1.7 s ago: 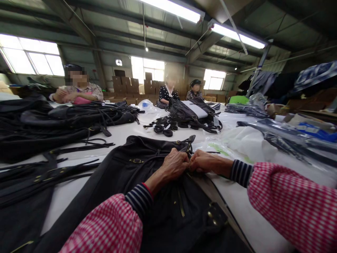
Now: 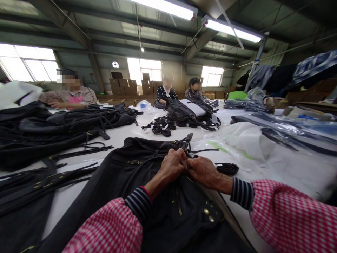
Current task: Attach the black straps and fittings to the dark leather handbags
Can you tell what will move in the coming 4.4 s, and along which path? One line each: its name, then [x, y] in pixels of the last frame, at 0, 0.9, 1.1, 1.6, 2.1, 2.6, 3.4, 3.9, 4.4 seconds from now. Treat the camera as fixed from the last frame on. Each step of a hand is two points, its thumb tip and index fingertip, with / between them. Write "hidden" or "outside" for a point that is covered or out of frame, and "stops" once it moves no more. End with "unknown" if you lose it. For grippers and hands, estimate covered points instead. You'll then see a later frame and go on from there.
black leather handbag: [143, 198] [146, 206] [146, 204] [144, 201] [143, 192] [142, 192] [144, 200] [145, 199] [145, 195]
left hand: [182, 165]/[185, 161] [182, 170]/[187, 170] [181, 169]/[186, 171] [181, 169]/[185, 170] [183, 170]/[185, 170] [183, 168]/[185, 169] [184, 166]/[185, 169] [185, 162]/[186, 163] [197, 158]/[195, 159]
right hand: [189, 169]/[189, 169] [191, 170]/[190, 173] [191, 170]/[190, 173] [192, 171]/[189, 174] [191, 171]/[189, 174] [193, 170]/[190, 174] [190, 172]/[191, 175] [196, 171]/[194, 174] [205, 166]/[207, 171]

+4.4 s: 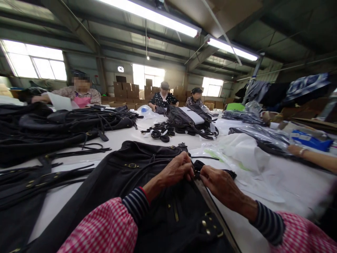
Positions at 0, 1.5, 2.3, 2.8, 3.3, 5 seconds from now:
black leather handbag: [140, 200] [142, 197] [139, 194] [150, 172] [159, 192] [154, 189]
bundled black strap: [224, 173] [224, 173] [224, 173] [224, 173] [208, 166] hidden
left hand: [194, 166]/[192, 167] [195, 169]/[190, 164] [191, 170]/[190, 166] [192, 166]/[187, 167] [193, 179]/[202, 180] [186, 188]/[188, 176]
right hand: [202, 175]/[203, 180] [193, 166]/[191, 171] [192, 167]/[192, 171] [190, 167]/[191, 170] [213, 166]/[209, 164] [192, 179]/[190, 181]

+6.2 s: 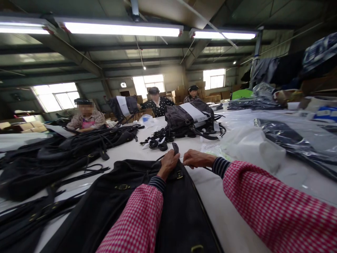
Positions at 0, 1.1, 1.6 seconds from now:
black leather handbag: [140, 207] [133, 232] outside
left hand: [179, 155]/[175, 155] [200, 228]/[197, 200] unknown
right hand: [185, 165]/[189, 169] [208, 201]/[206, 204] outside

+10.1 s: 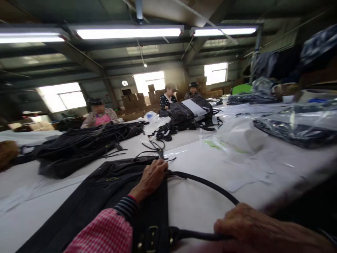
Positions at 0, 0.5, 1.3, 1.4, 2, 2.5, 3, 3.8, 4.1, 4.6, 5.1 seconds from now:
black leather handbag: [108, 207] [111, 211] [118, 208] [118, 208] [116, 201] [116, 204] [107, 212] [106, 224] [98, 237] [107, 225] [125, 211]
left hand: [166, 172]/[167, 171] [162, 168]/[158, 170] [130, 160]/[129, 152] [134, 153]/[132, 146] [156, 144]/[155, 145] [155, 141]/[156, 142] [149, 145]/[149, 146] [158, 186]/[165, 190] [166, 194]/[169, 195] [152, 204]/[160, 202] [152, 167]/[147, 176]

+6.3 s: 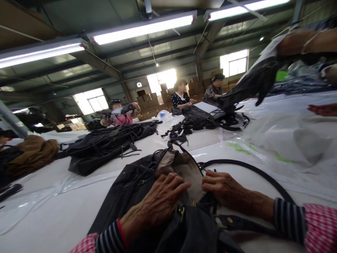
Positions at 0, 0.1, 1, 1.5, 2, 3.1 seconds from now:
black leather handbag: [155, 207] [154, 207] [154, 181] [153, 182] [152, 185] [148, 181]
left hand: [177, 196]/[190, 187] [179, 196]/[189, 186] [175, 179]/[179, 183] [174, 172]/[173, 180] [173, 172]/[174, 178] [175, 174]/[177, 178]
right hand: [208, 187]/[209, 196] [210, 188]/[209, 197] [178, 172]/[180, 174] [175, 169]/[176, 168] [181, 169]/[179, 169] [227, 143]/[227, 144]

